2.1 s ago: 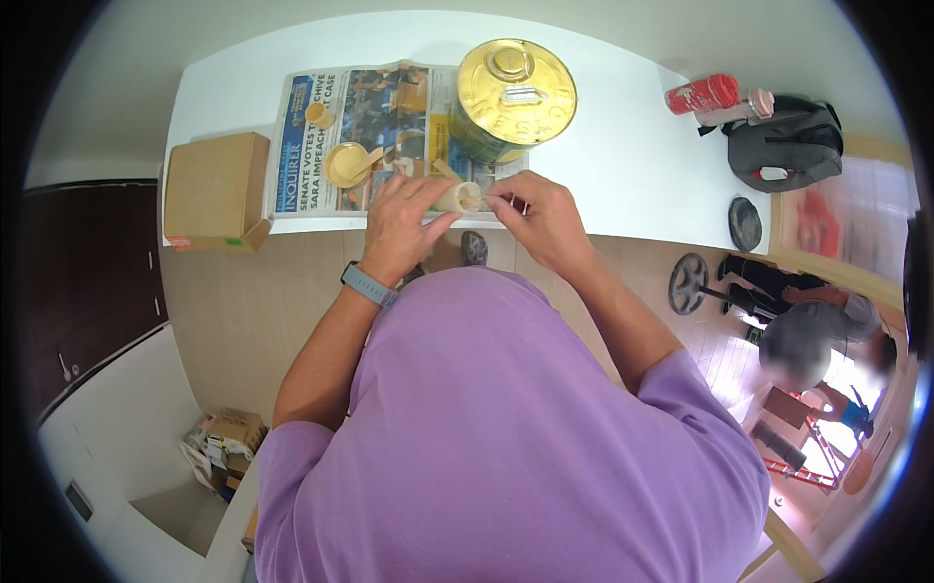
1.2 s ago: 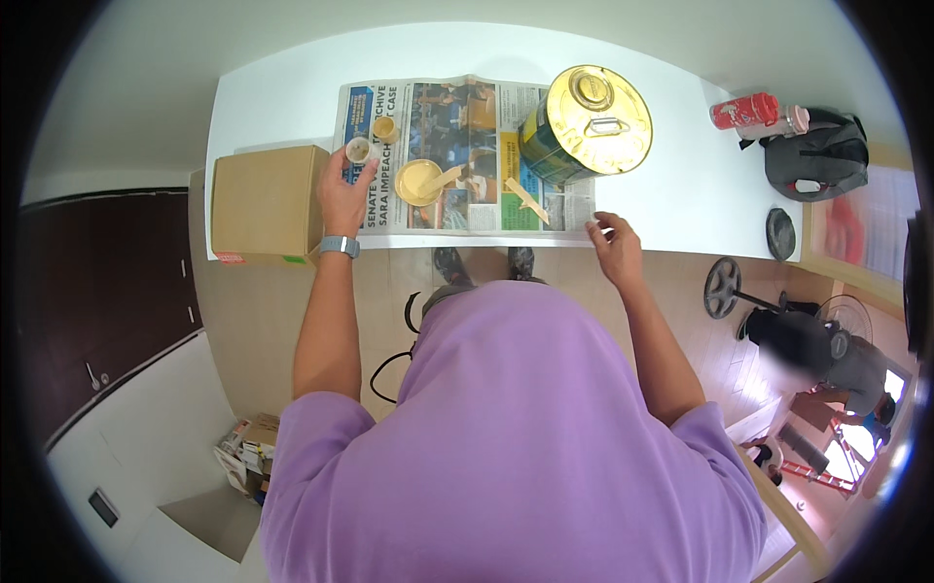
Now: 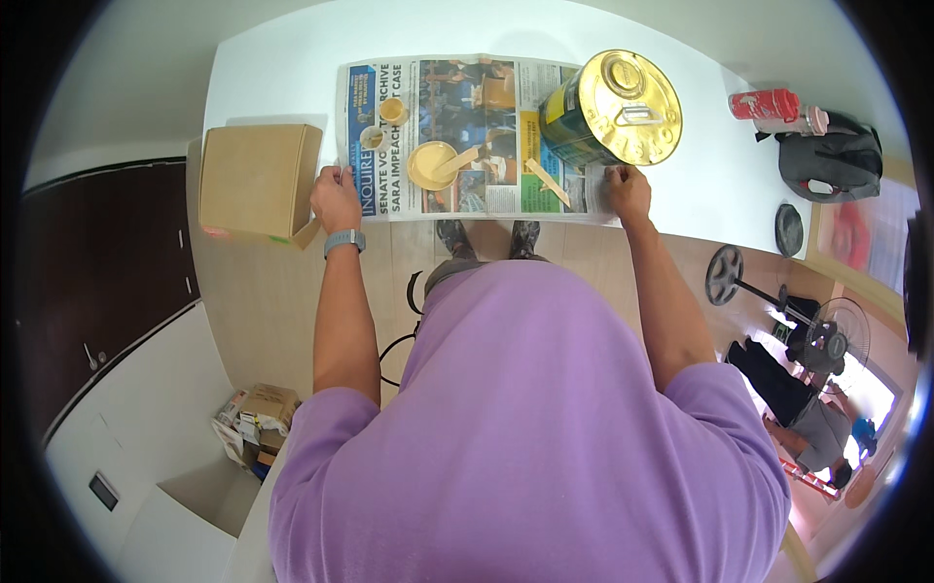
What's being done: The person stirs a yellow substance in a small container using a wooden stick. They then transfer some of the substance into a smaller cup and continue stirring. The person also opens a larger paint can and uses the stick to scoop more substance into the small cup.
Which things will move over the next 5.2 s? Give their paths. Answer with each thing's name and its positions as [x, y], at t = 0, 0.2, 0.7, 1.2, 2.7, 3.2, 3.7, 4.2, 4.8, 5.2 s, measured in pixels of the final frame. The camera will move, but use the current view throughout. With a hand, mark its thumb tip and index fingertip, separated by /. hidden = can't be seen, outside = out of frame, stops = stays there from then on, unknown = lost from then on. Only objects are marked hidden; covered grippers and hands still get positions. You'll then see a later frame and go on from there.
brown cardboard box: [258, 182] [258, 182] [258, 182] [264, 142] [157, 177] [761, 213] [754, 192] [767, 204] [769, 214] [789, 225]
dark gray zip pouch: [788, 230] [788, 230] [788, 230] [788, 230] [788, 230] [788, 230] [788, 230] [781, 222] [832, 251] [783, 217]
left hand: [348, 169]/[340, 173] [347, 166]/[338, 170] [387, 200]/[363, 174] [270, 170]/[242, 188] [174, 265]/[189, 231] [730, 221]/[717, 215] [746, 207]/[739, 203] [752, 218]/[747, 216] [778, 253]/[764, 251] [763, 236]/[738, 218]
right hand: [608, 168]/[614, 172] [608, 172]/[615, 175] [602, 200]/[614, 204] [572, 299]/[573, 294] [595, 302]/[582, 303] [623, 324]/[608, 318] [708, 303]/[705, 302] [775, 225]/[767, 230] [830, 242]/[826, 243] [795, 215]/[790, 208]

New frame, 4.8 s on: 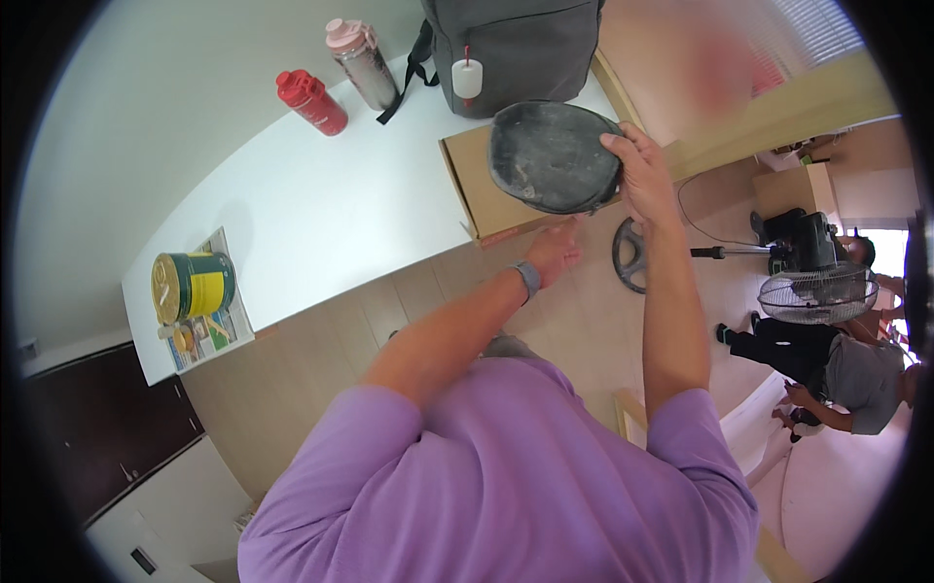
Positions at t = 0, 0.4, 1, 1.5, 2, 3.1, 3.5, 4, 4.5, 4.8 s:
brown cardboard box: [504, 182] [529, 176] [508, 178] stops
dark gray zip pouch: [555, 156] [559, 163] [521, 174] stops
left hand: [573, 218]/[571, 226] [504, 220]/[474, 219] [367, 413]/[396, 417] [355, 447]/[364, 443] [189, 377]/[183, 372] [212, 342]/[181, 317] stops
right hand: [604, 135]/[603, 143] [598, 139]/[598, 135] [492, 347]/[497, 332] [322, 353]/[334, 351] [207, 331]/[217, 320] [187, 319]/[193, 314] [191, 327]/[197, 324] [196, 324]/[203, 320] stops

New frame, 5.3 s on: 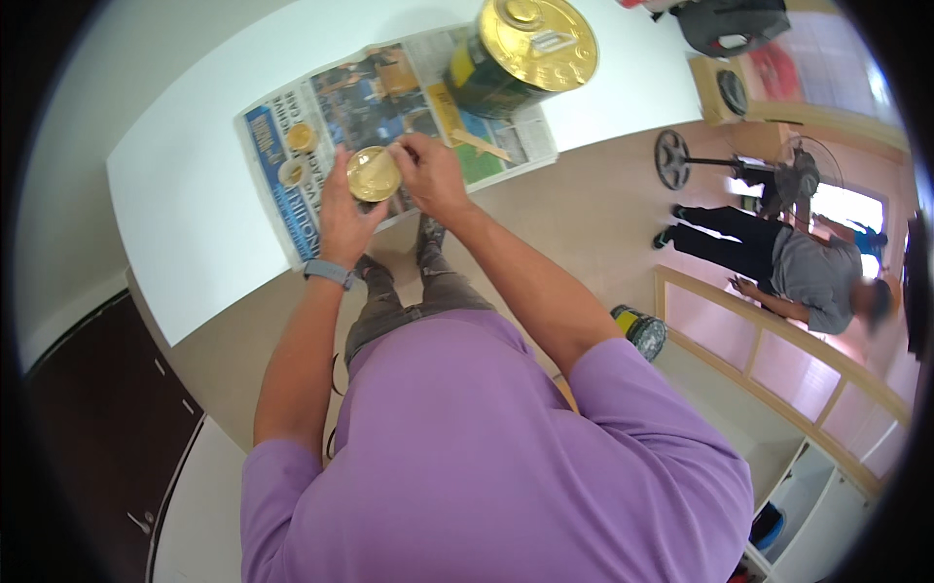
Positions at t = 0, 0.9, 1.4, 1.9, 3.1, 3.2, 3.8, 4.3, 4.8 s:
left hand: [392, 197]/[345, 145] [366, 189]/[317, 138] [382, 263]/[363, 213] [470, 308]/[474, 279] [539, 229]/[522, 228] [550, 225]/[533, 229] [583, 198]/[574, 194] [622, 191]/[602, 192] [570, 206]/[543, 212]
right hand: [405, 149]/[407, 149] [450, 179]/[462, 161] [436, 407]/[437, 416] [537, 315]/[524, 314] [560, 317]/[540, 320] [570, 302]/[544, 310] [621, 263]/[600, 271] [630, 258]/[614, 264] [644, 261]/[629, 261]

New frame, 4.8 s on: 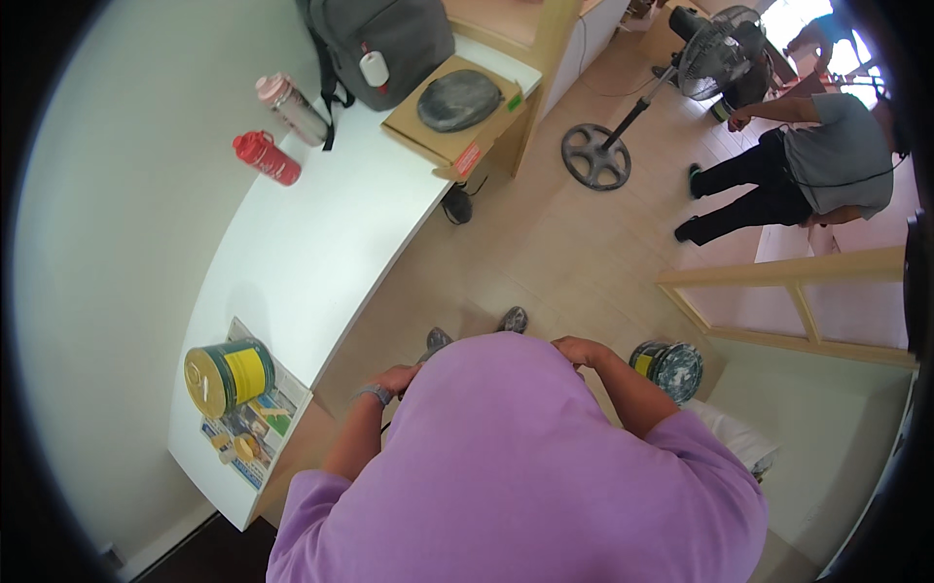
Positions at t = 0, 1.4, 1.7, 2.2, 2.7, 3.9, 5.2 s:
gray utility knife: hidden hidden hidden hidden [459, 106] [527, 56] [531, 73]
left hand: [418, 364]/[412, 375] [455, 152]/[452, 118] [460, 136]/[462, 110] [476, 113]/[460, 106] [437, 108]/[429, 116] [449, 127]/[443, 131] [460, 127]/[451, 118]
right hand: [541, 356]/[540, 355] [497, 119]/[499, 113] [487, 137]/[491, 133] [470, 156]/[472, 149] [472, 112]/[474, 100] [547, 54]/[507, 59] [524, 76]/[528, 67]

